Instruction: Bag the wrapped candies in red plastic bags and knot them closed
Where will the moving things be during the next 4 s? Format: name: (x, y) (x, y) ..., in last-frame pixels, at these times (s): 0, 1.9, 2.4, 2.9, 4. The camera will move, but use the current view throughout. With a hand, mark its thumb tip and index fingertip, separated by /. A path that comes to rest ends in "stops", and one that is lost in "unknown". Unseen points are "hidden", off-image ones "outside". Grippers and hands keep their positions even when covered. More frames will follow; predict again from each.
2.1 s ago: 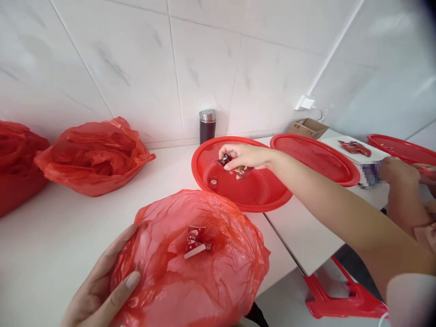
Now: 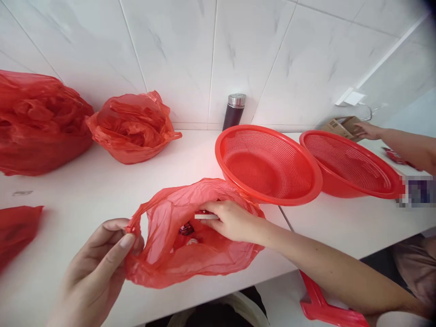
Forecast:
red plastic bag: (194, 234) (193, 240) (180, 231) (188, 195) (177, 173)
handful of wrapped candies: (203, 216) (211, 222) hidden hidden hidden
right hand: (203, 220)/(195, 216) (258, 226)/(263, 215) (318, 118)/(334, 106) unknown

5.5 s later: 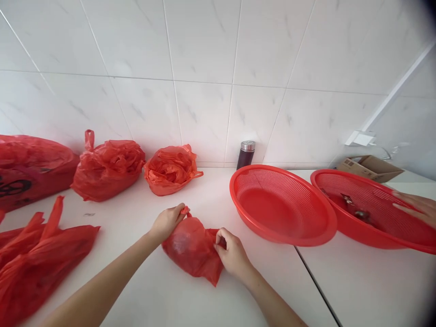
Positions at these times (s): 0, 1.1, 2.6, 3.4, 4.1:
red plastic bag: (193, 248) (193, 243) (180, 269) (95, 288) (34, 263)
left hand: (188, 212)/(185, 218) (178, 201)/(181, 212) (195, 236)/(197, 239) (119, 245)/(118, 249) (180, 171)/(180, 167)
right hand: (218, 248)/(218, 246) (227, 248)/(232, 261) (203, 246)/(207, 220) (200, 241)/(202, 243) (197, 256)/(196, 261)

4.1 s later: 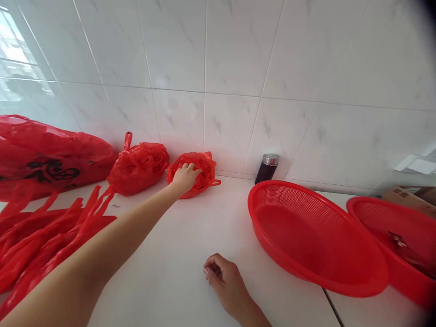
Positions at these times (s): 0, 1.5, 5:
red plastic colander: (402, 245) (402, 245) (268, 253)
handful of wrapped candies: (407, 251) (407, 251) (288, 248)
left hand: (200, 178)/(201, 173) (215, 252)/(214, 255) unknown
right hand: (208, 271)/(206, 277) (232, 283)/(236, 287) (354, 326)/(358, 312)

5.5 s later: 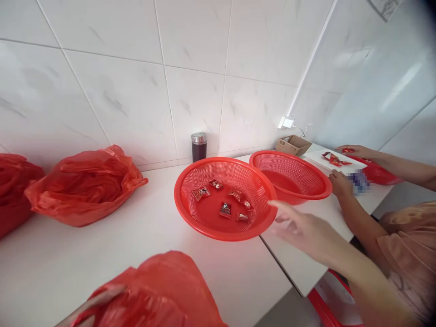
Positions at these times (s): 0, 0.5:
handful of wrapped candies: (223, 200) (207, 197)
right hand: (272, 227)/(269, 204) (199, 205)/(197, 186)

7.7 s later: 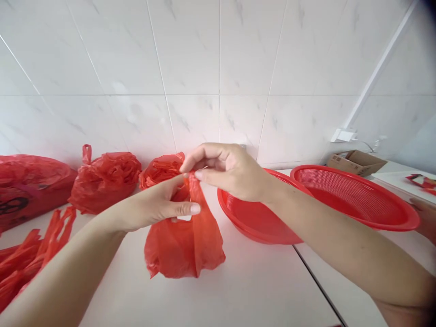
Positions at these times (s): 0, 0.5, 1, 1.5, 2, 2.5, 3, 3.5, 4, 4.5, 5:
red plastic bag: (185, 241) (184, 247) (203, 234) (183, 234) (199, 255) (182, 263) (191, 259) (195, 256) (199, 250) stops
left hand: (202, 202)/(199, 196) (203, 191)/(194, 214) (192, 185)/(194, 198) (193, 196)/(202, 201) (185, 213)/(201, 205) (148, 214)/(151, 225) (184, 212)/(187, 214) (195, 220)/(191, 219) (199, 217)/(195, 214) (199, 210)/(194, 214) (195, 207)/(194, 215)
right hand: (200, 174)/(185, 175) (192, 230)/(187, 218) (206, 193)/(204, 179) (197, 238)/(198, 240) (198, 217)/(192, 218) (222, 256)/(221, 270) (200, 254)/(202, 246) (209, 251)/(208, 248) (214, 246)/(212, 244) (194, 249)/(195, 228) (192, 253)/(197, 233)

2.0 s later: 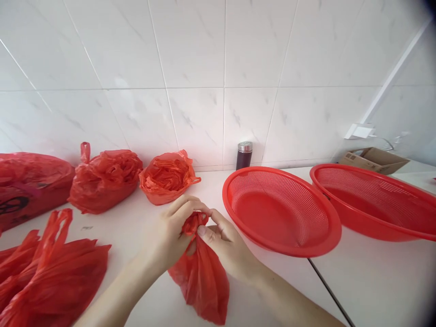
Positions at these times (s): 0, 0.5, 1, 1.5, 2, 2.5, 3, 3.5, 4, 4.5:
red plastic bag: (202, 272) (184, 276) (193, 268) (198, 263) (202, 256) (198, 260) (199, 256) (191, 258) (186, 258) (195, 271)
left hand: (187, 221)/(204, 212) (147, 218)/(150, 230) (185, 215)/(190, 217) (198, 222)/(194, 221) (202, 219)/(198, 216) (202, 212)/(197, 215) (198, 209)/(197, 217) (186, 200)/(185, 214) (163, 198)/(162, 222) (192, 259)/(190, 234)
right hand: (201, 227)/(194, 228) (228, 269)/(226, 284) (203, 261)/(205, 254) (213, 258)/(211, 254) (218, 252)/(216, 250) (197, 257)/(198, 233) (194, 261)/(200, 238) (213, 265)/(208, 267) (220, 262)/(218, 249) (207, 263)/(199, 263)

